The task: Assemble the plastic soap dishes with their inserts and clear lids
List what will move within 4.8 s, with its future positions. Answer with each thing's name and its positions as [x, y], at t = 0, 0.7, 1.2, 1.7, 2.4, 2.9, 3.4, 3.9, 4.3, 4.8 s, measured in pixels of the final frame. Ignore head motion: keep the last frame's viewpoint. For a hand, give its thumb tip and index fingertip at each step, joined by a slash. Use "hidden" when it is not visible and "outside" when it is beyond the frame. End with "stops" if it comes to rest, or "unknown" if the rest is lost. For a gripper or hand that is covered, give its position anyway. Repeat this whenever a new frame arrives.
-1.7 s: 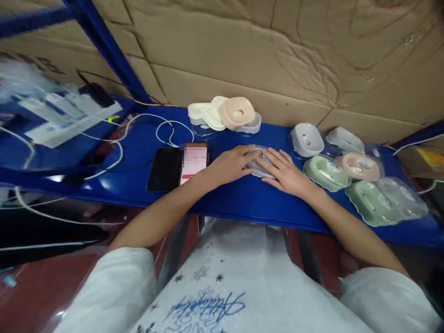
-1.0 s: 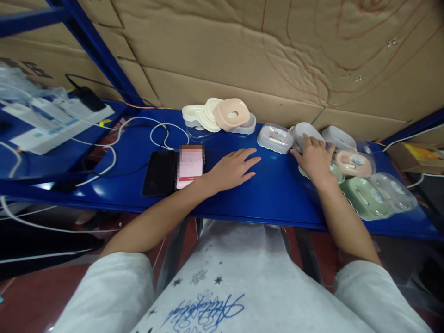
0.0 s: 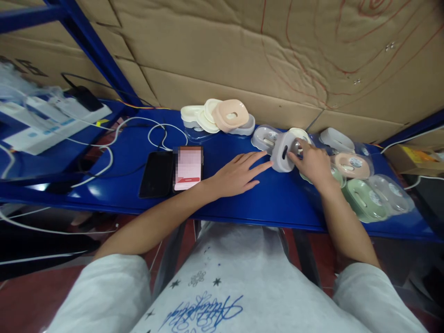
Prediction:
gray soap dish body: [283, 152] [256, 155] [249, 130] [253, 134] [257, 172] [256, 179] [253, 176] [251, 175] [250, 172] [254, 170]
cream soap dish insert: [300, 135] [300, 135] [300, 135] [295, 136] [262, 192] [257, 181] [251, 176] [249, 174] [249, 170] hidden
clear plastic lid: hidden [301, 139] [254, 165] [239, 152] [239, 152] [239, 152] [247, 150] [250, 159] [251, 163] [254, 167]
left hand: [258, 180]/[272, 164] [252, 173]/[256, 164] [242, 151]/[247, 139] [246, 155]/[251, 144] [246, 191]/[257, 184] [245, 188]/[256, 181] [241, 158]/[248, 149] [245, 154]/[248, 149] [246, 156]/[248, 151] [245, 182]/[248, 168]
right hand: [290, 154]/[296, 141] [292, 144]/[304, 134] [261, 178]/[258, 156] [289, 146]/[294, 143] [281, 195]/[276, 188] [267, 194]/[258, 187] [258, 192]/[257, 166] [258, 190]/[254, 175] [259, 184]/[256, 169] [262, 185]/[255, 166]

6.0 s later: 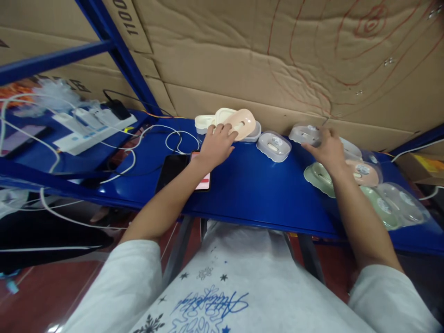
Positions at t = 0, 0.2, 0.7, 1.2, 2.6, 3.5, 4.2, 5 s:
gray soap dish body: [305, 136] [296, 141] [298, 145] stops
clear plastic lid: [305, 133] [296, 138] [298, 142] stops
peach soap dish body: [240, 124] [240, 126] [253, 135] [273, 173] [252, 181] [258, 171] [261, 169] [255, 169]
cream soap dish insert: [225, 117] [226, 120] [241, 148] [251, 179] [251, 181] hidden hidden hidden
clear plastic lid: [210, 140] [210, 140] [210, 140] [210, 140] [205, 138] [246, 132] [276, 158] [256, 166]
cream soap dish insert: [217, 128] [217, 128] [217, 128] [217, 128] [217, 128] [249, 151] [236, 149] [236, 149]
left hand: [233, 146]/[239, 135] [236, 147]/[238, 141] [245, 150]/[244, 147] [251, 187]/[257, 164] [209, 143]/[210, 133] [242, 138]/[240, 127] [265, 171]/[261, 157] [249, 179]/[251, 164]
right hand: [301, 144]/[317, 129] [293, 147]/[304, 134] [266, 164]/[261, 144] [272, 185]/[274, 174] [258, 195]/[246, 188] [261, 185]/[253, 172] [282, 170]/[293, 153] [267, 179]/[257, 164]

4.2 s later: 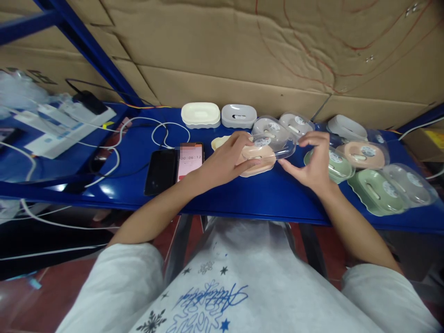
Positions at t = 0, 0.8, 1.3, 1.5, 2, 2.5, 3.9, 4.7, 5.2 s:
peach soap dish body: [256, 160] [250, 160] [246, 160] [246, 160] [260, 149] [289, 118] [296, 118] stops
clear plastic lid: [272, 147] [250, 156] [247, 157] [246, 157] [260, 145] [290, 113] [297, 113] stops
gray soap dish body: [239, 116] [239, 116] [239, 116] [239, 116] [239, 116] [239, 116] [239, 165] stops
cream soap dish insert: [221, 142] [221, 142] [221, 142] [221, 142] [221, 142] [246, 147] [241, 182] [242, 175] [240, 171]
clear plastic lid: hidden hidden hidden hidden hidden hidden [237, 122] [241, 126] [237, 161]
left hand: [260, 162]/[255, 147] [244, 172]/[245, 154] [233, 172]/[240, 156] [235, 172]/[242, 154] [244, 164]/[250, 136] [237, 151]/[240, 148] [231, 181]/[235, 172] [238, 135]/[239, 122] [234, 164]/[235, 155]
right hand: [279, 160]/[290, 140] [263, 170]/[252, 154] [261, 173]/[249, 157] [261, 174]/[249, 157] [268, 165]/[268, 138] [280, 134]/[289, 108] [253, 182]/[243, 168] [256, 183]/[245, 174] [254, 178]/[254, 149]

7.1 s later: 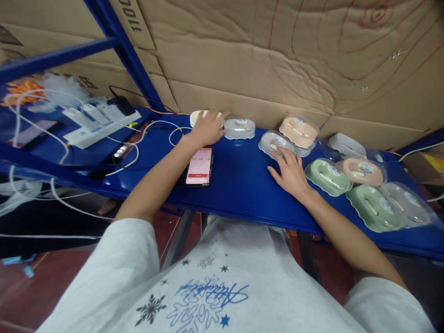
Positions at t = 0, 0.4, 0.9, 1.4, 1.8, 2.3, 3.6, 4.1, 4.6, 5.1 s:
cream soap dish insert: [203, 117] [214, 123] [258, 172] [256, 172] [255, 171] [252, 175] [250, 165] [252, 162] [249, 140] [247, 123]
gray soap dish body: [347, 145] [347, 145] [347, 145] [311, 150] [271, 156] [254, 165] [250, 165] [253, 161] [249, 140] [247, 122]
clear plastic lid: [330, 150] [330, 150] [330, 150] [330, 150] [330, 150] [330, 150] [328, 146] [332, 150] [344, 130] [257, 110]
left hand: [228, 133]/[231, 115] [215, 127]/[214, 127] [256, 185]/[261, 185] [243, 183]/[249, 175] [243, 178]/[250, 159] [240, 177]/[245, 163] [244, 160]/[247, 154] [244, 171]/[251, 163] [245, 151]/[244, 143] [245, 133]/[240, 111]

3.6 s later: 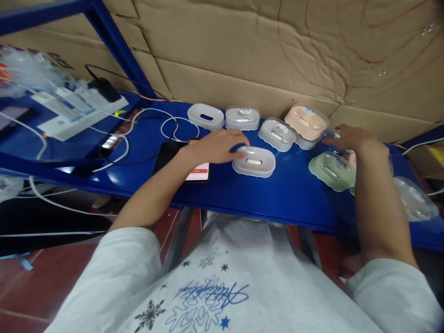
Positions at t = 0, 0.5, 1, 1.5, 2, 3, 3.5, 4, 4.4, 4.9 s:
cream soap dish insert: [254, 162] [256, 158] [253, 134] [249, 114] hidden hidden hidden hidden hidden hidden
gray soap dish body: [254, 161] [256, 157] [253, 133] [250, 112] [240, 111] [246, 110] stops
clear plastic lid: [334, 140] [338, 143] [353, 122] [264, 97] [240, 104] [246, 103] [250, 105] stops
gray soap dish body: [206, 117] [206, 117] [206, 117] [206, 117] [206, 117] [206, 117] [209, 117] [218, 97] [238, 96] [259, 149]
cream soap dish insert: [357, 144] [357, 144] [357, 144] [357, 144] [357, 144] hidden [354, 142] [332, 136] [285, 123] [264, 168]
left hand: [246, 155]/[248, 148] [245, 167]/[253, 158] [247, 145]/[246, 136] [247, 124]/[240, 99] [244, 118]/[236, 95] [247, 119]/[239, 102] [217, 126]/[210, 115] [221, 100]/[218, 97] [238, 102]/[241, 97] [267, 162]/[264, 159]
right hand: [321, 141]/[335, 132] [326, 137]/[338, 136] [342, 127]/[359, 123] [265, 115]/[265, 97] [251, 116]/[241, 106] [298, 106]/[297, 96] [345, 144]/[354, 146] unknown

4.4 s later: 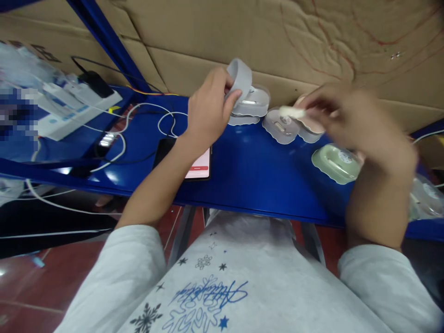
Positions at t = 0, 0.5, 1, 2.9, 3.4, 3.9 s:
gray soap dish body: [239, 81] [260, 145] [257, 155] [261, 153] [262, 156] [260, 157]
cream soap dish insert: [293, 113] [267, 164] [255, 155] [260, 153] hidden hidden
clear plastic lid: [389, 142] [389, 142] [389, 142] hidden [264, 152] [262, 153]
left hand: [237, 91]/[240, 87] [269, 157]/[266, 153] [248, 168]/[257, 147] [251, 166]/[257, 149] [258, 173]/[269, 130] [254, 172]/[269, 138]
right hand: [304, 115]/[294, 117] [277, 165]/[262, 162] [268, 169]/[260, 153] unknown

